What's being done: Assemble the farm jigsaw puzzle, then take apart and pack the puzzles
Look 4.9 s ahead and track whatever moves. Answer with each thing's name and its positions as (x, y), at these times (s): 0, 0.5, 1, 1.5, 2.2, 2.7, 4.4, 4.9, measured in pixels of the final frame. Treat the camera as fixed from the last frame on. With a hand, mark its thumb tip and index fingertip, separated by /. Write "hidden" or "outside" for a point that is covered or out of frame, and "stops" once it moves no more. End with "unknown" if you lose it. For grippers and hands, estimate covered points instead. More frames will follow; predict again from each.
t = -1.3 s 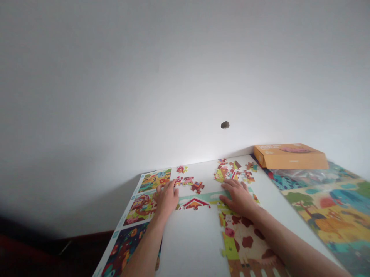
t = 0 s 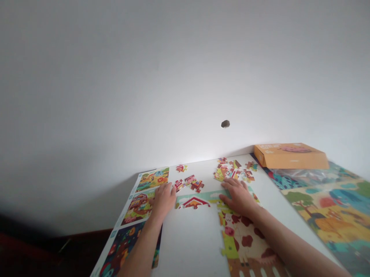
puzzle piece with barn loft and white stripe: (236, 174) (236, 174) (234, 176) (233, 179) (205, 198) (190, 204) (194, 219) (194, 219)
left hand: (173, 188)/(172, 185) (174, 187)/(167, 185) (176, 192)/(171, 189) (197, 211)/(201, 197) (200, 197)/(202, 188) (186, 197)/(192, 199) (189, 227)/(201, 210) (189, 228)/(199, 209)
right hand: (222, 195)/(221, 186) (222, 195)/(221, 187) (234, 186)/(233, 181) (234, 182)/(234, 173) (215, 208)/(209, 189) (217, 216)/(210, 196) stops

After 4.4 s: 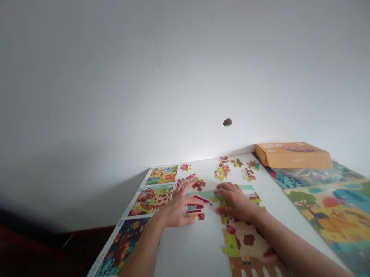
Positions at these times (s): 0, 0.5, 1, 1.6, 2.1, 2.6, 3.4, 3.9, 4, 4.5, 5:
puzzle piece with barn window: (181, 182) (181, 182) hidden hidden hidden (183, 183) (182, 183) (188, 187) (188, 190) (186, 197) (185, 207)
left hand: (191, 221)/(203, 205) (191, 223)/(202, 205) (193, 215)/(200, 205) (188, 191)/(192, 179) (194, 199)/(196, 186) (183, 188)/(183, 183) (180, 186)/(183, 178) (184, 186)/(187, 181) (185, 187)/(188, 183) (184, 189)/(189, 187) (185, 196)/(188, 199)
right hand: (219, 211)/(213, 194) (219, 211)/(213, 194) (219, 212)/(214, 194) (219, 212)/(214, 194) (223, 193)/(221, 181) (227, 187)/(229, 181) (225, 195)/(224, 182) (231, 223)/(214, 199) (232, 223)/(215, 198) (249, 231)/(222, 198) (240, 217)/(220, 198)

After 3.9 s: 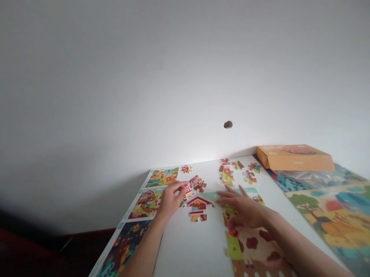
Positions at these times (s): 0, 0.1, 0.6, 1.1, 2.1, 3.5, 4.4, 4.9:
puzzle piece with barn window: (188, 189) (189, 192) (187, 200) (186, 209) stops
left hand: (184, 188)/(188, 183) (186, 189)/(189, 185) (185, 191)/(190, 190) (186, 199)/(188, 201) (188, 216)/(192, 205) (190, 223)/(193, 207) (190, 223)/(193, 206) (189, 218)/(192, 206)
right hand: (232, 227)/(215, 202) (233, 227)/(216, 201) (251, 235)/(223, 201) (241, 220)/(221, 201) (232, 213)/(220, 199) stops

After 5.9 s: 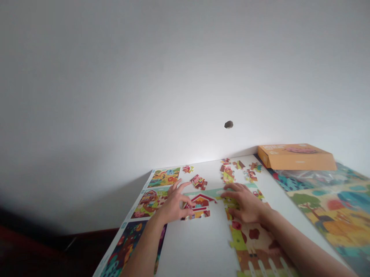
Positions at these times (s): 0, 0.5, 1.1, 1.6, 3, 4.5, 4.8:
red and orange barn door puzzle piece: (201, 185) (201, 185) (201, 185) (203, 185) (203, 216) (202, 225) (203, 226)
left hand: (191, 213)/(193, 208) (198, 198)/(199, 185) (197, 195)/(198, 188) (198, 194)/(203, 188) (198, 212)/(205, 205) (194, 223)/(203, 213) (196, 223)/(204, 212)
right hand: (233, 212)/(220, 196) (233, 212)/(220, 196) (233, 212)/(220, 197) (232, 212)/(221, 197) (235, 217)/(219, 197) (236, 251)/(209, 239) (236, 251)/(209, 240)

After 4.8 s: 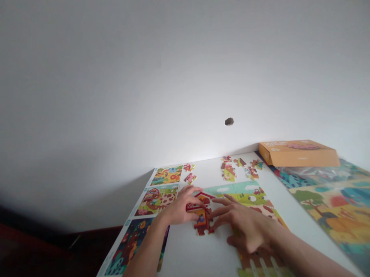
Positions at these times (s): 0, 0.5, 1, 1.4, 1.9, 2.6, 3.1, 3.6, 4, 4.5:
left hand: (198, 220)/(205, 209) (200, 219)/(206, 209) (199, 228)/(205, 215) (200, 226)/(202, 219) (191, 191)/(193, 179) (192, 186)/(193, 185) (209, 220)/(220, 198) (210, 218)/(220, 200) (208, 218)/(222, 200) (197, 185)/(201, 178)
right hand: (237, 248)/(211, 237) (237, 247)/(213, 237) (233, 251)/(208, 223) (232, 255)/(209, 227) (239, 228)/(220, 202) (234, 219)/(220, 203) (235, 218)/(219, 201) (227, 167)/(227, 167) (226, 161)/(227, 157) (224, 156)/(226, 157)

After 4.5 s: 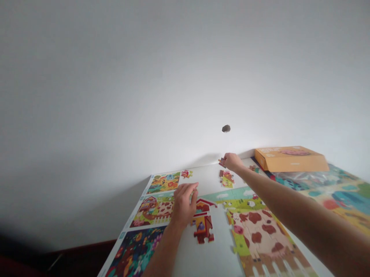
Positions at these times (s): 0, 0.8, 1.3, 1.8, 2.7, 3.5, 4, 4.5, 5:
red barn puzzle piece with purple figure: (223, 162) (206, 198) (201, 206) (190, 231) stops
left hand: (196, 192)/(200, 185) (202, 200)/(204, 191) (199, 201)/(203, 193) (186, 221)/(191, 219) (188, 230)/(182, 230) (188, 230)/(177, 235) (188, 231)/(177, 233) (189, 229)/(176, 233) (189, 225)/(177, 230)
right hand: (222, 162)/(224, 163) (213, 207)/(210, 193) (212, 215)/(207, 197) (216, 211)/(211, 199) (216, 213)/(210, 204) (215, 215)/(210, 205) (213, 227)/(203, 212) (211, 260)/(194, 234) (214, 259)/(194, 231)

